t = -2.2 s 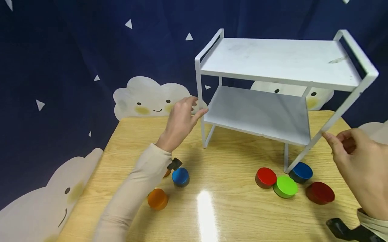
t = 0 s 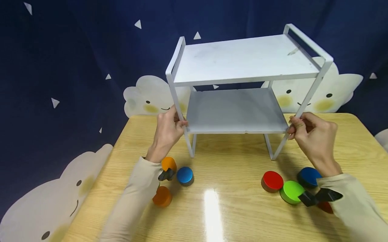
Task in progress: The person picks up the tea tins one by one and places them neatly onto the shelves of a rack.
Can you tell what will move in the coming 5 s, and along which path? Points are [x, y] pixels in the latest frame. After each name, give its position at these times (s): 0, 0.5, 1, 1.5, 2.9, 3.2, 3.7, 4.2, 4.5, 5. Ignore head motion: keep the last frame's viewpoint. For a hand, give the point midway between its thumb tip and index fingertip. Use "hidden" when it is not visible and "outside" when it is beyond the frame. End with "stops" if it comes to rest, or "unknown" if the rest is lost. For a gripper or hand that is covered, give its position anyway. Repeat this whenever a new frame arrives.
small red tea tin: [272, 182] [272, 182] [272, 182] [272, 182] [265, 174] [259, 171] [257, 166] [245, 158] [240, 154] [230, 145]
left hand: [185, 118] [186, 117] [188, 118] [188, 126] [186, 128] stops
right hand: [294, 118] [293, 119] [294, 120] [275, 158] [265, 173] [259, 170] [257, 164] [245, 157] [239, 152] [228, 143]

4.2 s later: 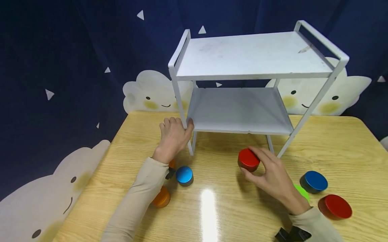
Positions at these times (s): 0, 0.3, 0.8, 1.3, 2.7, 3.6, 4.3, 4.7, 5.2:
small red tea tin: [249, 160] [243, 156] [234, 146] [225, 138] [207, 117] [204, 117] stops
right hand: [248, 158] [242, 154] [231, 144] [223, 135] [204, 114] [202, 116] stops

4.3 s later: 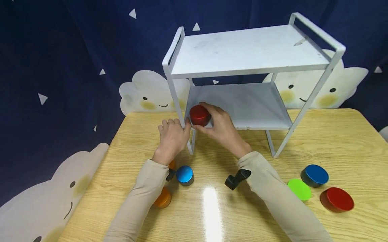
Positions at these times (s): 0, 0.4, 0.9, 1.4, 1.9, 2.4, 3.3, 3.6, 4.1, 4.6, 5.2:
right hand: [198, 115] [199, 115] [198, 116] [198, 115] [198, 116] [198, 116] [199, 116] [200, 116] [202, 116] [223, 122] [258, 148]

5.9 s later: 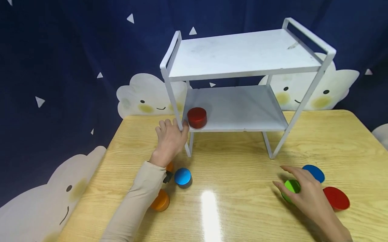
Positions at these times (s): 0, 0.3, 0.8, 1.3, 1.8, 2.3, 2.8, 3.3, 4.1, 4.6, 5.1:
lime green tea tin: [293, 191] [293, 191] [294, 192] [293, 191] [293, 190] [292, 190] [292, 189] [291, 189] [286, 188] [272, 184] [267, 179]
right hand: [278, 175] [281, 183] [284, 186] [287, 185] [287, 185] [287, 186] [287, 185] [286, 185] [280, 185] [267, 183] [262, 177]

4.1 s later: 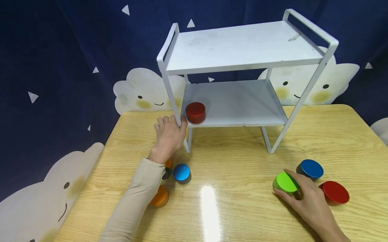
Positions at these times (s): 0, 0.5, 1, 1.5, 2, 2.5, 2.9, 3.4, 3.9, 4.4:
lime green tea tin: [286, 184] [271, 180] [266, 174] [259, 170] [255, 166] [253, 162] [251, 160] [251, 158] [247, 153] [245, 150]
right hand: [279, 180] [266, 178] [261, 172] [255, 168] [251, 163] [249, 160] [247, 158] [247, 156] [243, 150] [242, 148]

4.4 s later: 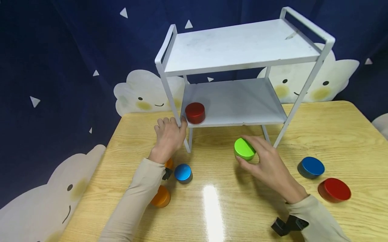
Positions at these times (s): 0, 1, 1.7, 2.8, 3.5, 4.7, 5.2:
lime green tea tin: [245, 149] [239, 140] [233, 132] [229, 122] [222, 115] [220, 112] [220, 112]
right hand: [242, 147] [235, 139] [230, 129] [226, 119] [218, 113] [216, 110] [217, 109]

